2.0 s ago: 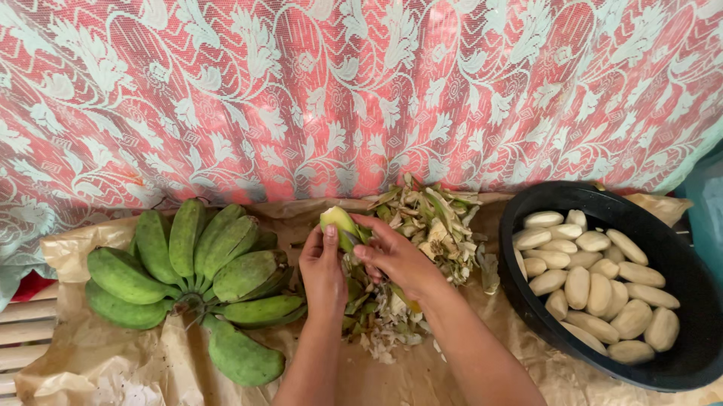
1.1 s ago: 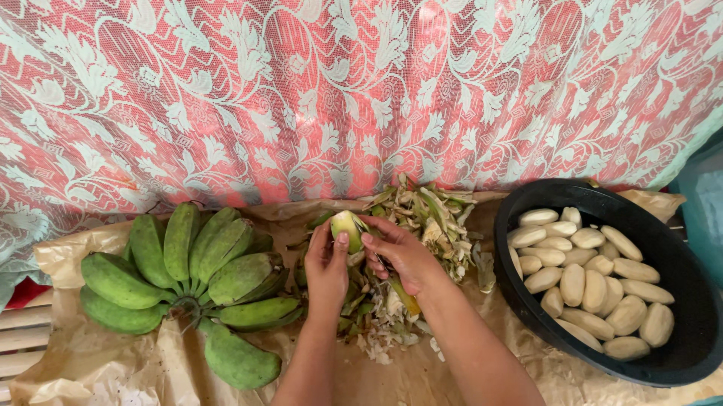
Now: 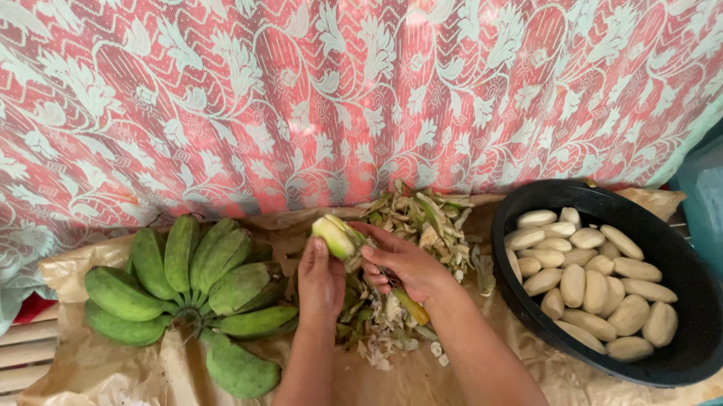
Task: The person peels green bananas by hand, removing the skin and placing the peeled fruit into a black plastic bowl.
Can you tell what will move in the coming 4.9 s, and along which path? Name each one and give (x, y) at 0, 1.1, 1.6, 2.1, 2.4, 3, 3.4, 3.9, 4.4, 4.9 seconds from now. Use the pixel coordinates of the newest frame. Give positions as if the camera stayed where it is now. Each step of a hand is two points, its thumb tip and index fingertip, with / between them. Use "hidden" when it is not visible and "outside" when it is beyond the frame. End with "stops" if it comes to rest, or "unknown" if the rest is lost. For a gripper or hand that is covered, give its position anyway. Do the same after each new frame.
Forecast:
small green banana with pale flesh: (338, 238) (334, 233) (336, 231) (333, 234) (342, 237) (345, 241) (356, 241) (352, 243) (317, 231) (314, 230)
yellow-handled knife: (395, 288) (390, 286) (388, 287) (392, 277) (394, 279) (398, 282) (402, 277) (400, 283) (406, 281) (378, 252)
left hand: (316, 240)/(328, 224) (324, 236)/(329, 223) (330, 239)/(326, 220) (326, 239)/(322, 218) (343, 246)/(334, 222) (337, 242)/(337, 218) (358, 251)/(351, 223) (354, 254)/(349, 225) (304, 240)/(304, 221) (301, 237)/(301, 222)
right hand: (365, 250)/(350, 229) (351, 263)/(348, 236) (353, 259)/(346, 235) (353, 246)/(345, 226) (358, 247)/(361, 255) (364, 251)/(356, 231) (375, 236)/(369, 235) (369, 247)/(369, 249) (377, 237)/(383, 249) (369, 260)/(394, 222)

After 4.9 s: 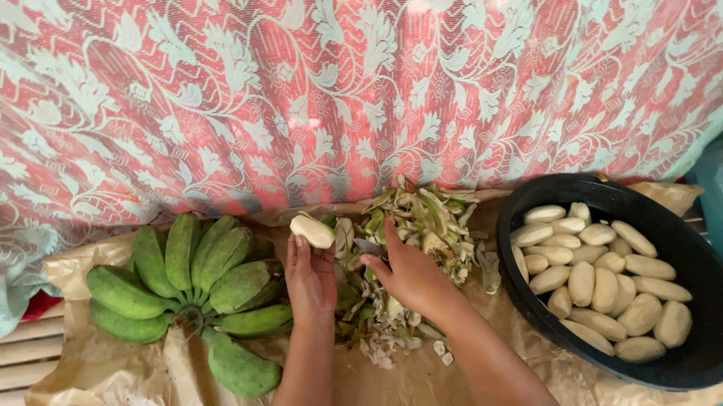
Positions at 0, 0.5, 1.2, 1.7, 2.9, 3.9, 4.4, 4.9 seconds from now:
small green banana with pale flesh: (313, 231) (328, 233) (334, 234) (340, 237) (323, 235) (333, 238) (334, 238) (347, 244)
yellow-handled knife: (377, 253) (364, 258) (394, 291) (395, 282) (359, 260) (395, 294) (395, 290) (399, 285)
left hand: (299, 239)/(300, 223) (312, 243)/(318, 223) (333, 243)/(329, 221) (339, 245)/(329, 219) (319, 244)/(313, 221) (331, 249)/(325, 224) (325, 245)/(327, 218) (346, 251)/(342, 224)
right hand: (368, 261)/(394, 222) (350, 268)/(346, 224) (354, 256)/(348, 225) (366, 241)/(359, 231) (346, 267)/(342, 223) (355, 257)/(347, 228) (358, 256)/(348, 229) (367, 242)/(358, 238)

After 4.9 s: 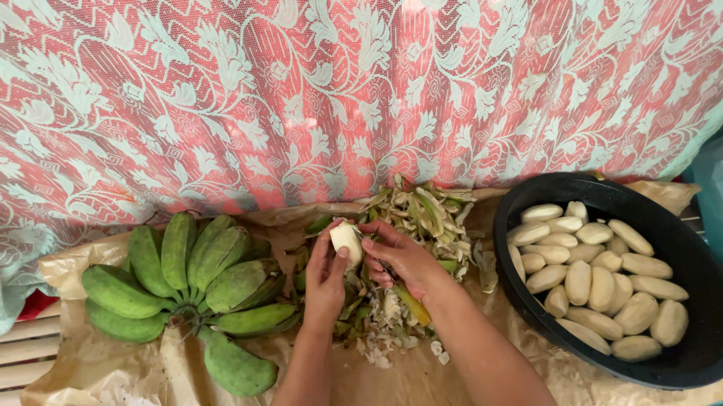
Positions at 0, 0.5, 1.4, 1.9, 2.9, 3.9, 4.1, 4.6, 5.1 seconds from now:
small green banana with pale flesh: (346, 242) (345, 246) (329, 234) (332, 234) (343, 234) (345, 236) (349, 240) (348, 238) (343, 237)
left hand: (345, 250)/(341, 223) (339, 251)/(344, 224) (320, 241)/(319, 226) (322, 242)/(322, 226) (343, 241)/(331, 220) (350, 245)/(343, 216) stops
right hand: (366, 241)/(357, 236) (363, 250)/(354, 233) (352, 255)/(344, 226) (357, 253)/(347, 229) (361, 241)/(355, 230) (362, 246)/(355, 233) (373, 235)/(363, 223) (356, 257)/(350, 226) (353, 258)/(346, 228)

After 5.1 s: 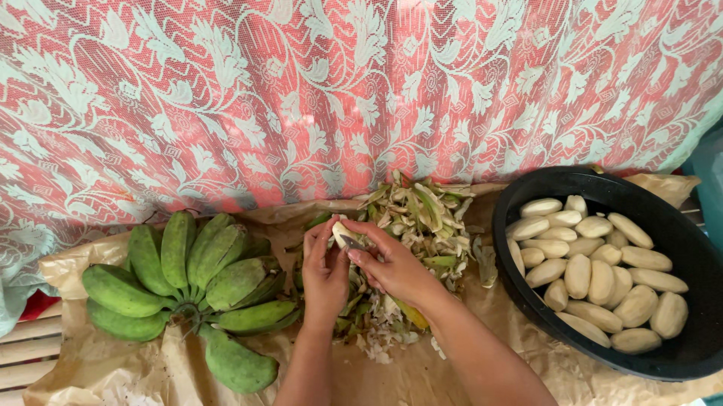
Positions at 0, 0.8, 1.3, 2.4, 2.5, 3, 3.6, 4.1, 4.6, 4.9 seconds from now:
small green banana with pale flesh: (342, 236) (349, 237) (348, 235) (335, 234) (335, 235) (344, 236) (324, 233) (327, 234) (333, 239) (344, 245)
yellow-handled knife: (392, 294) (398, 287) (398, 291) (394, 287) (395, 284) (396, 284) (382, 292) (396, 288) (368, 261) (363, 255)
left hand: (348, 248)/(338, 217) (355, 252)/(343, 220) (347, 249)/(340, 222) (334, 245)/(324, 224) (329, 243)/(324, 222) (344, 247)/(334, 223) (317, 244)/(310, 222) (310, 240)/(318, 218) (315, 238)/(329, 218) (326, 239)/(341, 221)
right hand: (352, 257)/(345, 226) (360, 241)/(352, 230) (358, 253)/(352, 230) (356, 245)/(345, 230) (358, 248)/(345, 228) (362, 240)/(352, 229) (346, 254)/(341, 227) (361, 252)/(345, 228) (354, 272)/(347, 217) (350, 270)/(348, 216)

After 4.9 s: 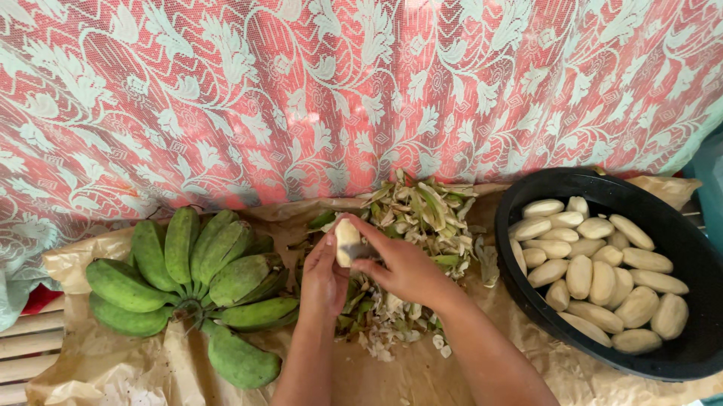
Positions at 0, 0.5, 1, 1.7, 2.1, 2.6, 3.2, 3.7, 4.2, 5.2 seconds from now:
small green banana with pale flesh: (347, 242) (357, 250) (352, 244) (364, 250) (348, 234) (330, 233) (330, 235) (334, 237) (349, 241) (349, 245)
yellow-handled knife: (366, 253) (379, 241) (378, 250) (385, 238) (386, 228) (351, 255) (378, 287) (365, 258) (369, 249) (370, 246)
left hand: (329, 236)/(344, 219) (342, 240)/(358, 224) (332, 237)/(345, 218) (347, 242)/(359, 227) (329, 235)/(331, 214) (317, 242)/(316, 228) (324, 243)/(312, 229) (318, 237)/(326, 214) (335, 239)/(342, 217) (332, 237)/(345, 223)
right hand: (353, 268)/(351, 214) (365, 253)/(359, 218) (369, 264)/(362, 214) (374, 248)/(366, 219) (376, 238)/(373, 203) (341, 261)/(343, 224) (354, 248)/(349, 232) (352, 272)/(344, 221) (361, 263)/(356, 217) (358, 263)/(356, 220)

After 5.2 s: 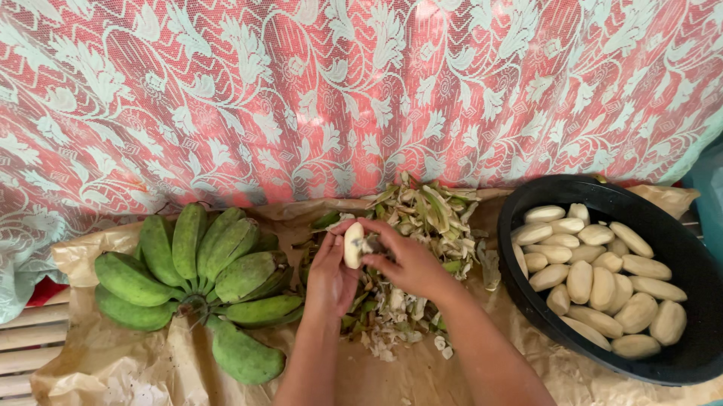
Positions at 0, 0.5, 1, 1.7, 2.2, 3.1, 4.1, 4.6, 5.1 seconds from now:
yellow-handled knife: (375, 246) (374, 255) (373, 259) (373, 260) (380, 245) (369, 260) (376, 245) (386, 246) (397, 252)
left hand: (337, 236)/(351, 223) (341, 239)/(355, 225) (340, 239)/(356, 226) (334, 237)/(358, 226) (346, 239)/(366, 225) (329, 234)/(345, 220) (333, 232)/(344, 215) (344, 239)/(357, 222) (331, 233)/(335, 218)
right hand: (362, 263)/(361, 220) (365, 270)/(359, 218) (365, 274)/(362, 219) (361, 276)/(367, 210) (369, 257)/(366, 221) (358, 277)/(360, 215) (364, 260)/(360, 220) (377, 260)/(369, 222) (376, 251)/(370, 220)

